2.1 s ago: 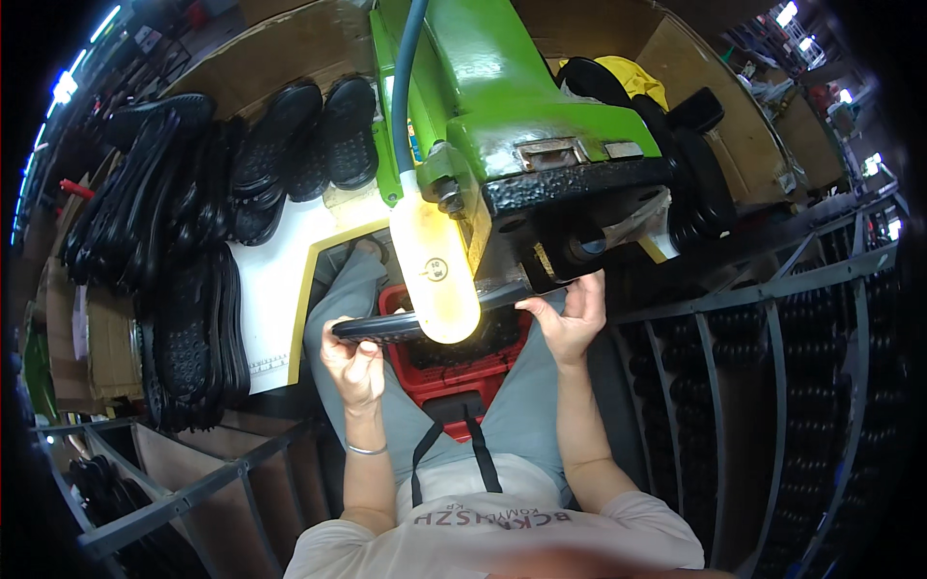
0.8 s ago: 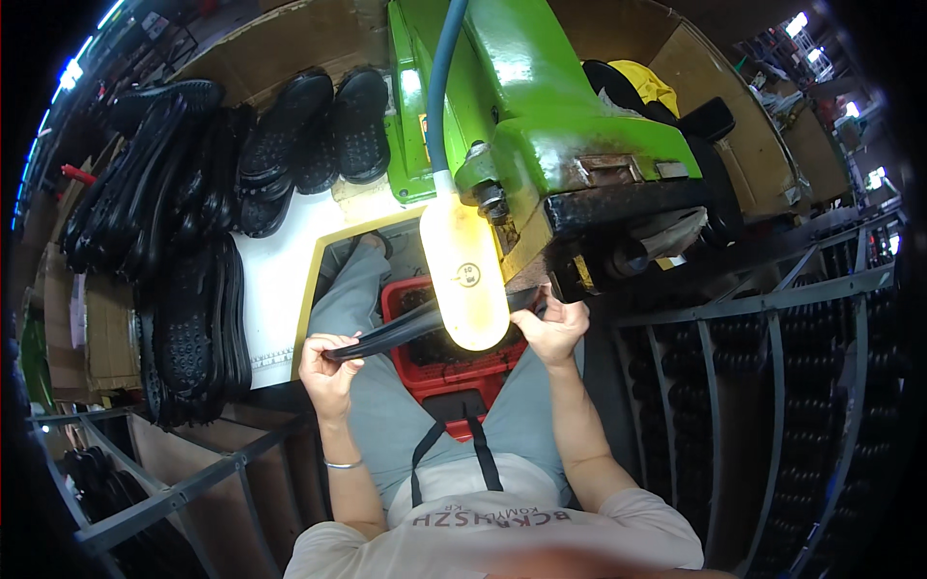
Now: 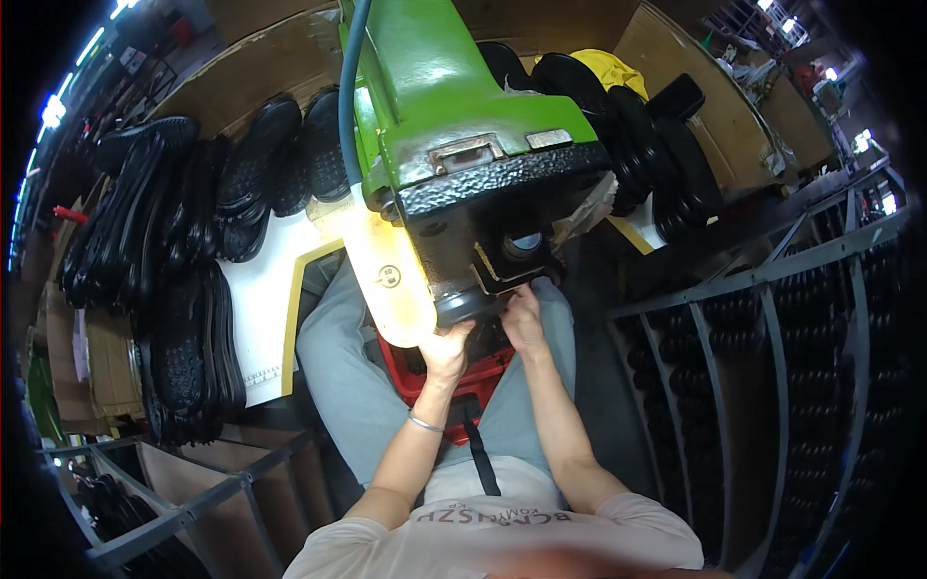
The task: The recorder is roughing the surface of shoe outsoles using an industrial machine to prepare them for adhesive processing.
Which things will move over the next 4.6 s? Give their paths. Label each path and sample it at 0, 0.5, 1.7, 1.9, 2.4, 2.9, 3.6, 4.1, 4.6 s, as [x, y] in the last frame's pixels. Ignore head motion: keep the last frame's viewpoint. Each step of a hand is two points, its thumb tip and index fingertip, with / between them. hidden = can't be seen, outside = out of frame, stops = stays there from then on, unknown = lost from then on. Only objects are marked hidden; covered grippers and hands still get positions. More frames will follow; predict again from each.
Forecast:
black shoe outsole: [463, 305] [482, 299] [685, 159] [678, 158] [657, 253] [701, 449] hidden hidden hidden
double stack of black outsoles: [659, 162] [659, 162] [659, 162] [663, 167] [655, 249] [710, 440] [719, 379] hidden hidden
double stack of black outsoles: [543, 77] [543, 77] [543, 77] [543, 77] [543, 77] [543, 77] [543, 77] [543, 77] [577, 97]
left hand: [473, 318]/[443, 296] [403, 347]/[376, 317] [601, 141]/[604, 159] [621, 123]/[626, 139] [600, 213]/[602, 219] [695, 402]/[692, 384] [737, 346]/[729, 353] [521, 228]/[513, 220] [477, 82]/[498, 87]
right hand: [503, 297]/[506, 278] [534, 283]/[569, 265] [712, 162]/[702, 166] [707, 154]/[680, 156] [694, 266]/[669, 248] [712, 477]/[706, 452] [736, 428]/[730, 420] [719, 366]/[721, 363] [592, 98]/[567, 107]

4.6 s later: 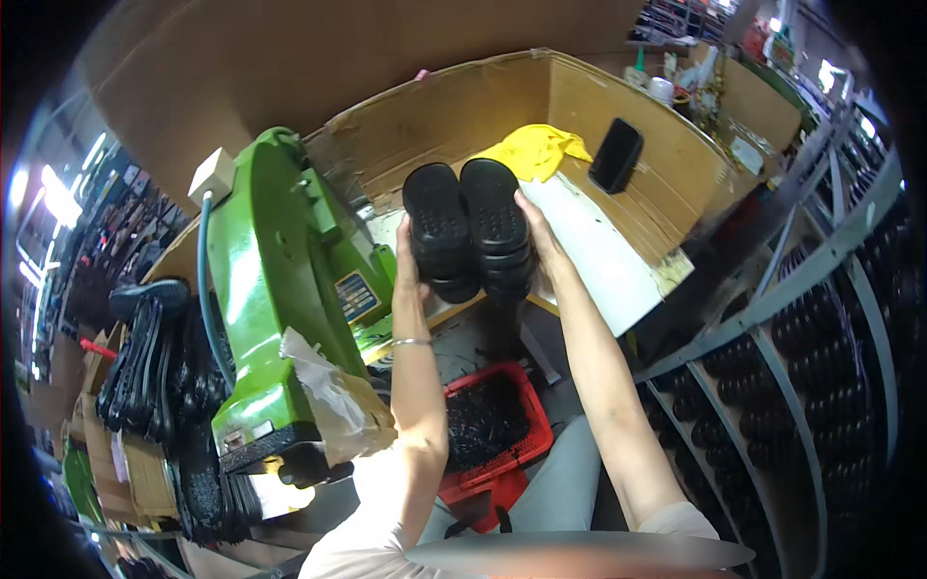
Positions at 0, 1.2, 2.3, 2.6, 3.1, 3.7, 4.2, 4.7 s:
double stack of black outsoles: [468, 229] [780, 486] hidden hidden hidden hidden hidden hidden
black shoe outsole: hidden hidden hidden [122, 409] [120, 393] [116, 398] [381, 488] [425, 437]
left hand: [408, 217]/[435, 211] [796, 447]/[787, 459] [495, 498]/[491, 487] [278, 504]/[267, 496] [137, 396]/[134, 393] [123, 420]/[116, 414] [330, 531]/[336, 511] [393, 466]/[371, 446]
right hand: [526, 192]/[515, 202] [806, 485]/[799, 477] [761, 475]/[760, 490] [661, 445]/[675, 450] [593, 391]/[610, 372] [509, 417]/[515, 401] [467, 432]/[471, 392] [491, 412]/[547, 351]

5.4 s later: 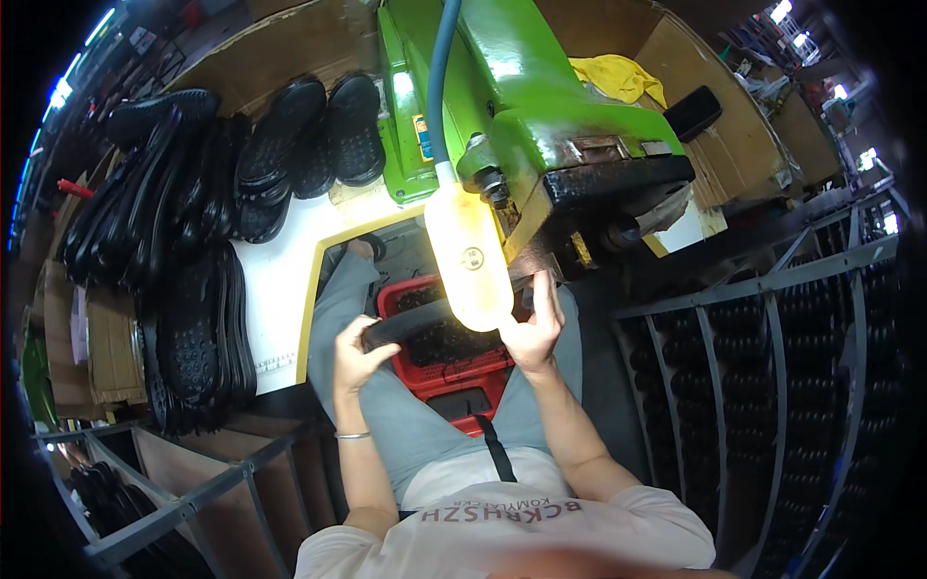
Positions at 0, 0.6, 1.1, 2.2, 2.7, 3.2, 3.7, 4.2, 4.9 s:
black shoe outsole: [446, 314] [498, 296] [550, 282] [455, 306] [503, 292] [541, 296] [467, 333] [617, 111] [605, 102]
black shoe outsole: [355, 129] [355, 129] [355, 129] [355, 129] [355, 129] [355, 129] [355, 129] [363, 122] [483, 330]
left hand: [400, 345]/[385, 325] [486, 319]/[468, 297] [494, 307]/[471, 279] [373, 329]/[356, 319] [493, 319]/[469, 294] [501, 315]/[475, 290] [442, 368]/[416, 355] [409, 197]/[394, 157] [456, 381]/[435, 357]
right hand: [483, 302]/[536, 259] [503, 318]/[503, 294] [604, 277]/[635, 257] [533, 302]/[575, 262] [502, 311]/[534, 275] [578, 293]/[598, 280] [522, 303]/[554, 259] [624, 170]/[633, 151] [551, 298]/[577, 248]

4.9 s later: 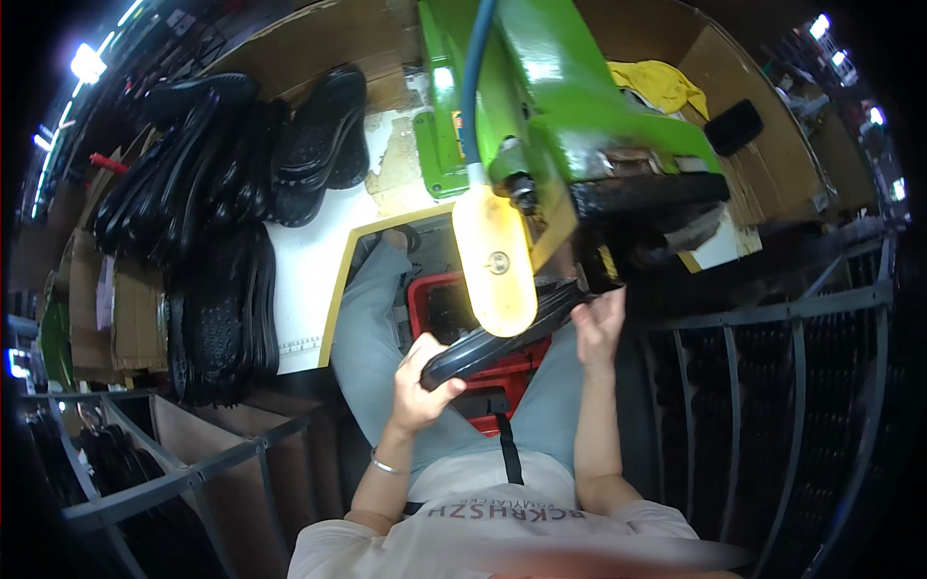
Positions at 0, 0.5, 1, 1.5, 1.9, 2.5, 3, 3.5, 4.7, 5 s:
black shoe outsole: [504, 334] [532, 301] [462, 310] [533, 292] [539, 311] [505, 310] [582, 284] [507, 302] [482, 306] [462, 310]
left hand: [472, 384]/[454, 357] [473, 335]/[449, 309] [411, 344]/[388, 326] [523, 313]/[512, 291] [527, 317]/[509, 293] [419, 336]/[392, 322] [555, 306]/[507, 270] [448, 321]/[421, 309] [425, 329]/[399, 314] [399, 337]/[382, 327]
right hand: [575, 307]/[605, 257] [595, 288]/[643, 228] [536, 294]/[569, 259] [541, 300]/[559, 273] [567, 308]/[577, 289] [574, 310]/[610, 272] [647, 292]/[683, 272] [597, 302]/[636, 266] [575, 300]/[600, 269] [526, 307]/[549, 280]

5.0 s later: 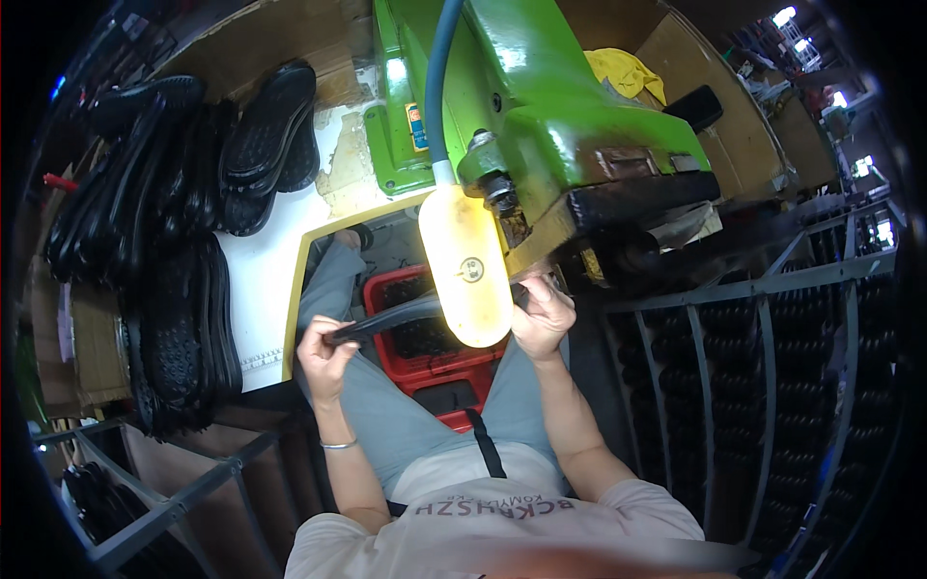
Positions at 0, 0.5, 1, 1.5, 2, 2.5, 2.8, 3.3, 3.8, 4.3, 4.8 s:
black shoe outsole: [427, 308] [488, 294] [521, 293] [509, 287] [553, 282] [442, 311] [424, 304] [477, 298] [419, 312] [453, 303] [498, 288]
left hand: [363, 339]/[345, 331] [476, 305]/[452, 279] [497, 312]/[464, 287] [506, 301]/[467, 278] [473, 309]/[460, 291] [386, 345]/[356, 321] [365, 342]/[340, 327] [455, 297]/[449, 289] [477, 308]/[456, 299] [434, 304]/[417, 298] [466, 292]/[459, 275]
right hand: [491, 300]/[514, 272] [482, 301]/[492, 264] [546, 287]/[563, 265] [478, 309]/[485, 288] [614, 275]/[645, 263] [525, 285]/[575, 235] [481, 293]/[516, 254] [482, 290]/[513, 261] [513, 287]/[531, 255] [490, 293]/[526, 263] [501, 287]/[519, 259]

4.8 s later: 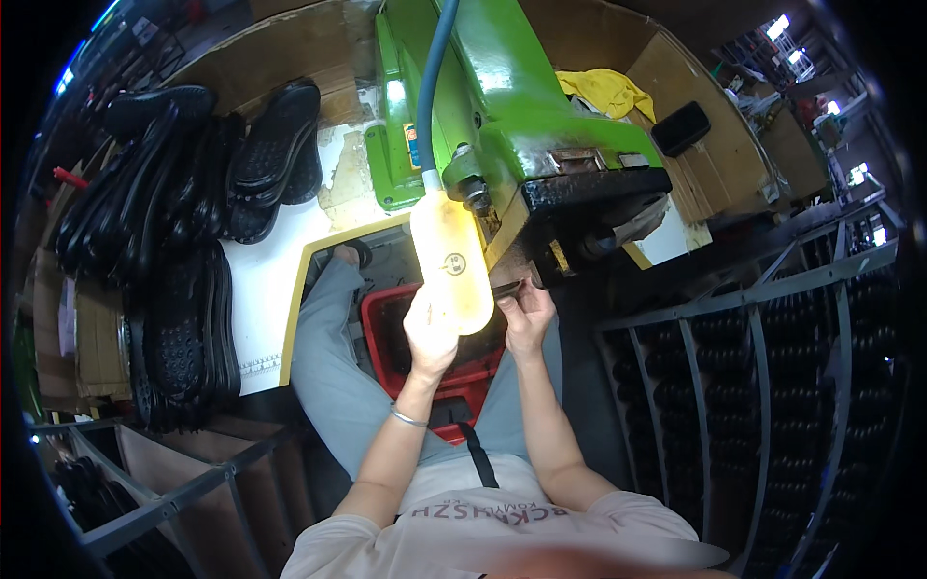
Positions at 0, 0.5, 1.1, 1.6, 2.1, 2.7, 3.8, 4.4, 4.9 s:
black shoe outsole: [490, 294] [523, 297] [656, 264] [553, 138] [534, 95] hidden hidden hidden hidden
black shoe outsole: [274, 136] [274, 136] [291, 127] [251, 181] [476, 317] [443, 307] [489, 308] [492, 300] [428, 319]
left hand: [460, 301]/[454, 286] [448, 310]/[428, 282] [275, 189]/[259, 175] [233, 213]/[211, 218] [407, 354]/[389, 338] [411, 333]/[374, 311] [485, 316]/[465, 299] [420, 321]/[400, 307] [351, 351]/[337, 328]
right hand: [494, 298]/[512, 271] [562, 292]/[584, 275] [637, 302]/[665, 285] [515, 217]/[527, 197] [536, 301]/[570, 254] [525, 286]/[570, 241] [508, 326]/[506, 307] [556, 298]/[595, 269] [479, 315]/[526, 281]

